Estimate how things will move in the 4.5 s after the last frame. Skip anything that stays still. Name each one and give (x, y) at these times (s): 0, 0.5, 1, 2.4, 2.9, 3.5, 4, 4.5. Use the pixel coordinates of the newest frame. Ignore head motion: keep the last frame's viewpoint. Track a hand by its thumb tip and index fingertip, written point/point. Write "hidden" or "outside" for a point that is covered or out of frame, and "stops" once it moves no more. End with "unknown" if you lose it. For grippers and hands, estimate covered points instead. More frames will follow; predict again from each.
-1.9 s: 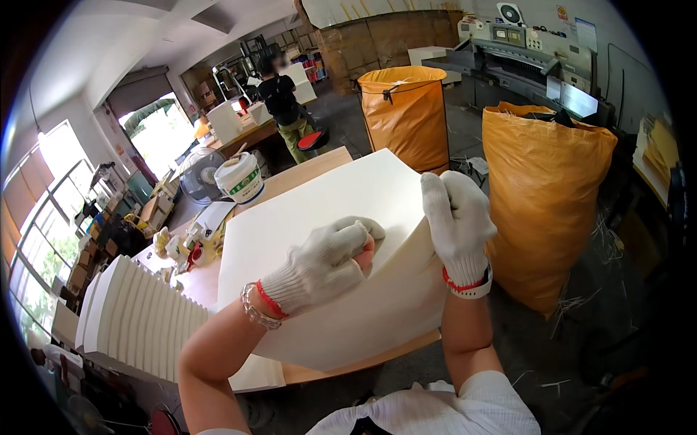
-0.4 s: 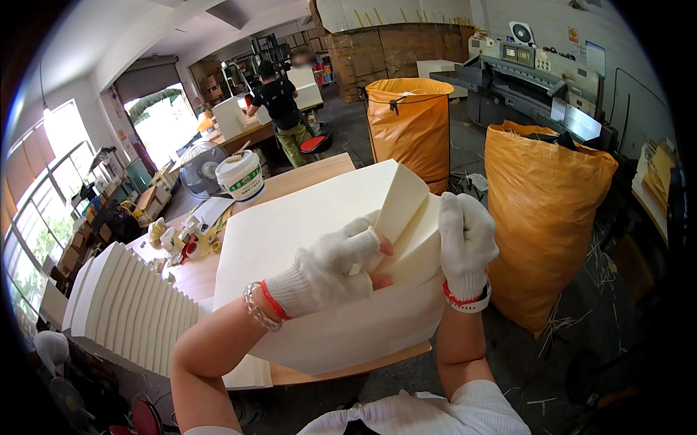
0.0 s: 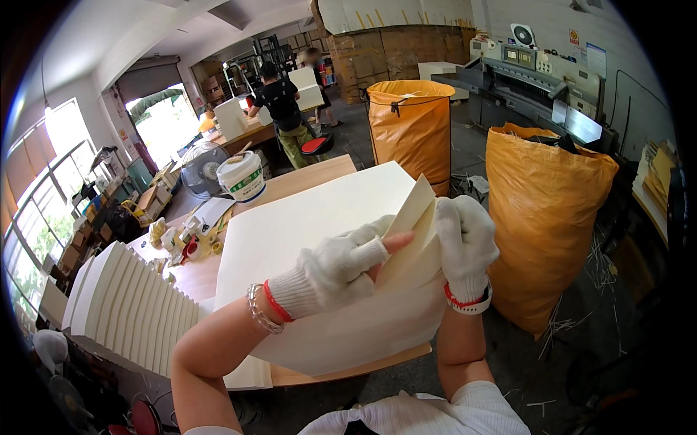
left hand: (379, 284)/(388, 256) (377, 271)/(394, 252) (381, 272)/(406, 250) (369, 271)/(402, 247) (378, 274)/(396, 252) (384, 276)/(400, 248) (390, 280)/(395, 249) (384, 281)/(384, 260)

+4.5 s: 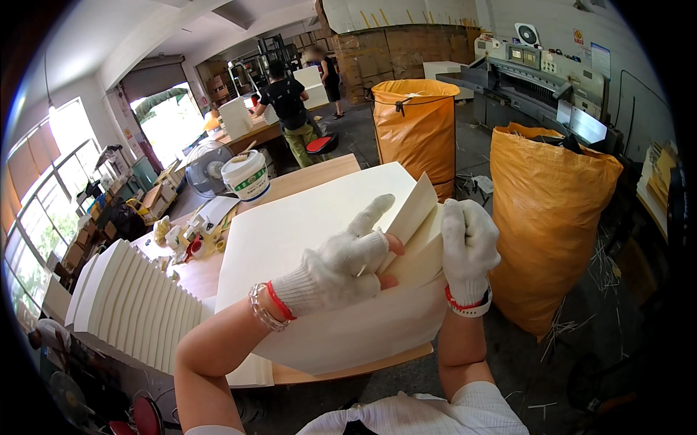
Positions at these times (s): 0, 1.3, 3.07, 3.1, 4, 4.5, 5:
left hand: (383, 281)/(383, 259) (386, 277)/(386, 260) (380, 285)/(384, 262) (379, 283)/(384, 261) (374, 278)/(378, 272) (367, 270)/(385, 270) (379, 282)/(386, 271)
right hand: (448, 202)/(451, 224) (447, 206)/(451, 227) (451, 205)/(452, 224) (451, 206)/(453, 225) (452, 209)/(453, 223) (449, 211)/(450, 225) (458, 213)/(455, 219)

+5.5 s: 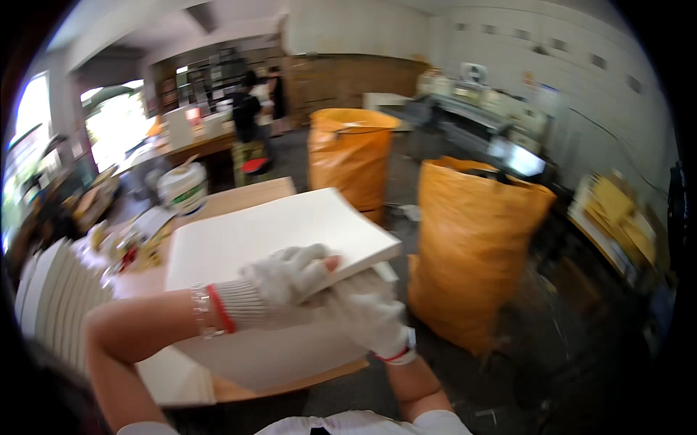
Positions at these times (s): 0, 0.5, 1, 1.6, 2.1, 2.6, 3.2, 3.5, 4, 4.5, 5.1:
batch of white paper sheets: (272, 237) (324, 212) (305, 210) (268, 239) (148, 169) (87, 236) (185, 340) (199, 351) stops
left hand: (317, 302)/(336, 261) (313, 281)/(344, 240) (320, 275)/(351, 248) (320, 284)/(327, 257) (91, 185)/(78, 152) (65, 282)/(45, 267) (167, 358)/(152, 345) (167, 405)/(161, 394) (166, 409)/(161, 400) (169, 411)/(166, 402) (166, 410)/(159, 399)
right hand: (337, 299)/(337, 276) (324, 295)/(331, 271) (328, 291)/(336, 259) (331, 294)/(332, 273) (212, 340)/(202, 313) (166, 372)/(146, 336) (204, 372)/(205, 359) (217, 400)/(217, 373) (223, 405)/(213, 384) stops

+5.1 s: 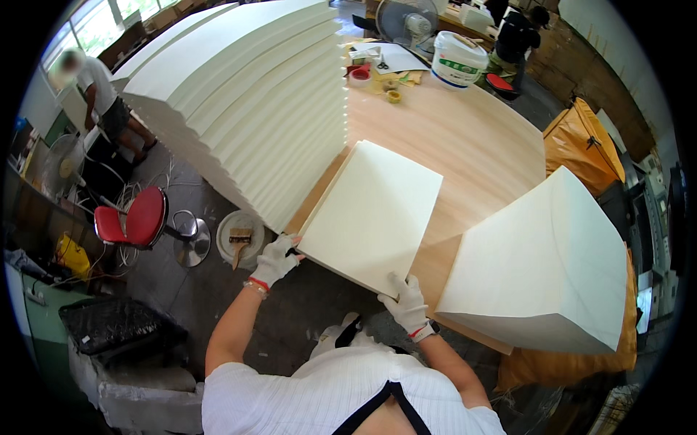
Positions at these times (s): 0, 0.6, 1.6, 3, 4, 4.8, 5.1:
batch of white paper sheets: (372, 214) (433, 217) (559, 356) stops
batch of white paper sheets: (586, 256) (586, 256) (586, 256) (602, 256) stops
left hand: (297, 254)/(298, 238) (293, 240)/(295, 228) (325, 180)/(317, 169) (596, 319)/(601, 314) (594, 327)/(607, 317) (596, 324)/(605, 320) (602, 328)/(613, 320)
right hand: (381, 297)/(391, 275) (373, 299)/(386, 276) (443, 354)/(449, 341) (631, 316)/(630, 315) (632, 316)/(621, 327) stops

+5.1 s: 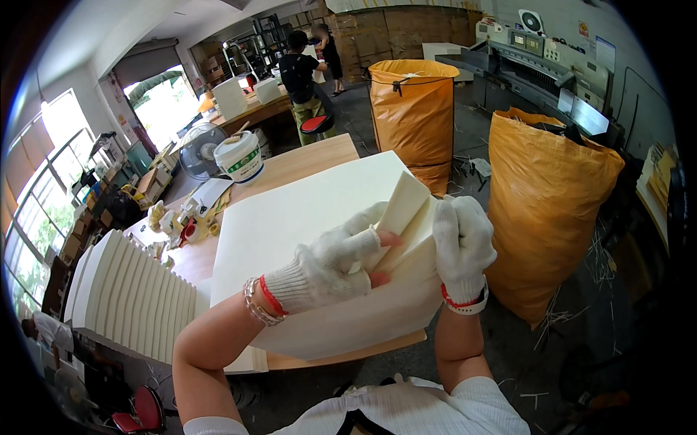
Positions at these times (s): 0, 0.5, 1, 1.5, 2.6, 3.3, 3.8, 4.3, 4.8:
left hand: (383, 272)/(394, 247) (382, 277)/(400, 237) (383, 284)/(397, 248) (381, 276)/(398, 248) (381, 271)/(403, 237) (380, 272)/(394, 250) (383, 277)/(395, 247) (381, 275)/(397, 249) (379, 275)/(407, 240)

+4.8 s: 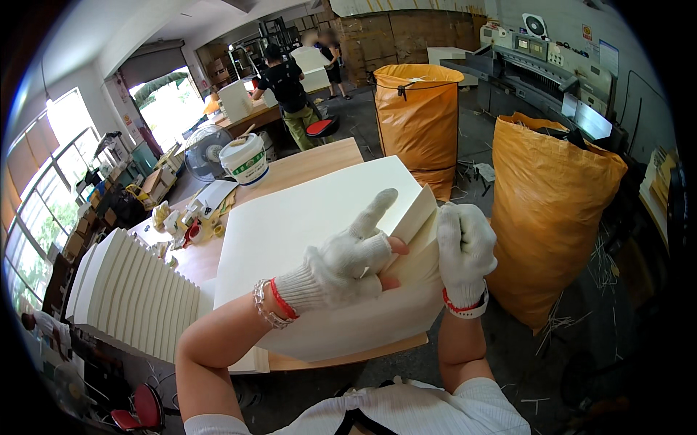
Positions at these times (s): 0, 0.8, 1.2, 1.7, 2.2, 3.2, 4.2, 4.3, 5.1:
left hand: (382, 277)/(409, 242) (387, 279)/(396, 254) (386, 282)/(395, 257) (378, 272)/(389, 262) (386, 280)/(386, 265) (379, 274)/(391, 261) (386, 287)/(394, 263) (387, 288)/(393, 263) (400, 277)/(418, 241)
right hand: (444, 209)/(445, 226) (446, 210)/(448, 222) (444, 212)/(446, 224) (446, 212)/(448, 225) (444, 213)/(446, 225) (444, 216)/(447, 227) (449, 220)/(448, 229) (449, 221)/(449, 229) (413, 273)/(412, 254)

